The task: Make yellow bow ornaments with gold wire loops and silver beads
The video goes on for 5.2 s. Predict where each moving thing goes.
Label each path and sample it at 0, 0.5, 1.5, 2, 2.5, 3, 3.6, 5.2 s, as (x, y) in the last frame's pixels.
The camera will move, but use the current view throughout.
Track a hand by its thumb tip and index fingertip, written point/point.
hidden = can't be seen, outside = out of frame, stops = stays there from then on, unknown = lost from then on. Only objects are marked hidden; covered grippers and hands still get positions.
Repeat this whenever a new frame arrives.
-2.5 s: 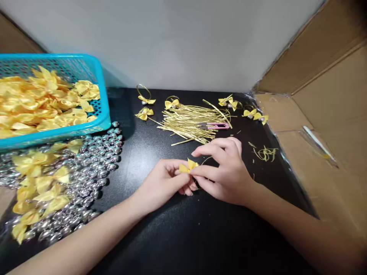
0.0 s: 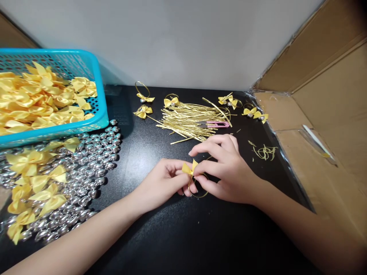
yellow bow with gold wire loop: (190, 169) (190, 170) (191, 172) (190, 172) (191, 173) (191, 170) (188, 166) (186, 158)
left hand: (194, 181)/(198, 188) (193, 183)/(195, 189) (194, 184)/(198, 190) (198, 185)/(199, 190) (194, 184)/(195, 194) (193, 182)/(196, 191) (198, 175)/(194, 181) unknown
right hand: (198, 171)/(198, 176) (200, 172)/(198, 175) (198, 174)/(200, 178) (198, 173)/(201, 178) (199, 175)/(201, 179) (199, 171)/(195, 176) (195, 168)/(195, 173) (187, 164)/(187, 153)

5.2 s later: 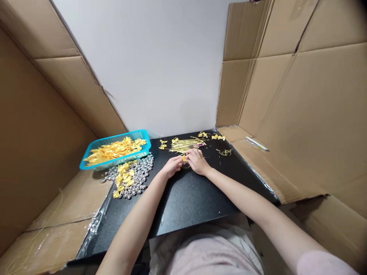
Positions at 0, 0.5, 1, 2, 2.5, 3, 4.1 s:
right hand: (185, 162)/(185, 157) (187, 161)/(184, 161) (187, 165)/(186, 162) (188, 159)/(187, 161) (186, 164)/(187, 161) (187, 162)/(187, 164) (188, 164)/(192, 165)

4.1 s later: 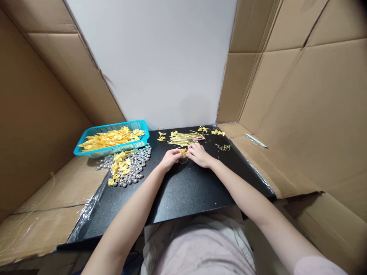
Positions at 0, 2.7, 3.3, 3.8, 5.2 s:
right hand: (186, 156)/(190, 158) (185, 154)/(183, 152) (185, 157)/(185, 154) (183, 155)/(185, 154) (181, 153)/(181, 150)

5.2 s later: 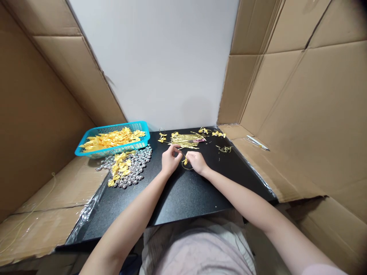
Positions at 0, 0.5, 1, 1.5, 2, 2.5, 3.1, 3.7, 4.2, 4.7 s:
yellow bow with gold wire loop: (186, 161) (191, 158) (191, 159) (191, 156) (189, 154) (190, 155) (192, 158) (192, 160) (190, 156) (188, 154)
left hand: (183, 150)/(181, 148) (187, 154)/(186, 153) (193, 159)/(193, 156) (191, 157)/(191, 154) (188, 155)/(187, 152) (189, 156)/(188, 153) (192, 158)/(191, 155) (192, 159)/(191, 155) (191, 158)/(190, 154) (190, 158)/(188, 154)
right hand: (182, 154)/(182, 152) (187, 151)/(186, 147) (187, 154)/(186, 150) (188, 154)/(188, 150) (192, 153)/(198, 156) (191, 151)/(194, 156) (191, 151)/(195, 156) (188, 154)/(190, 157) (188, 154)/(188, 150) (187, 155)/(187, 150)

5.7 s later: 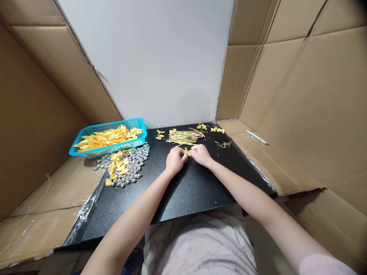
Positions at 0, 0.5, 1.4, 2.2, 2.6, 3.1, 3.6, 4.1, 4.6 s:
right hand: (185, 150)/(186, 147) (190, 141)/(193, 148) (189, 147)/(189, 147) stops

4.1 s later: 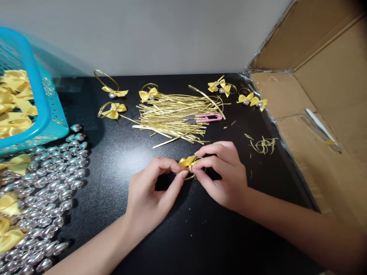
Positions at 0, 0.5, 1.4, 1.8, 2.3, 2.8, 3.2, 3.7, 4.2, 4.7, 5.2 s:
left hand: (181, 174)/(180, 172) (185, 175)/(184, 175) (181, 171)/(183, 173) (181, 170)/(182, 176) (185, 172)/(186, 175) (182, 170)/(184, 177) (182, 168)/(182, 177) (182, 168)/(183, 177) (185, 170)/(184, 178) (188, 174)/(187, 173) (190, 175)/(185, 166)

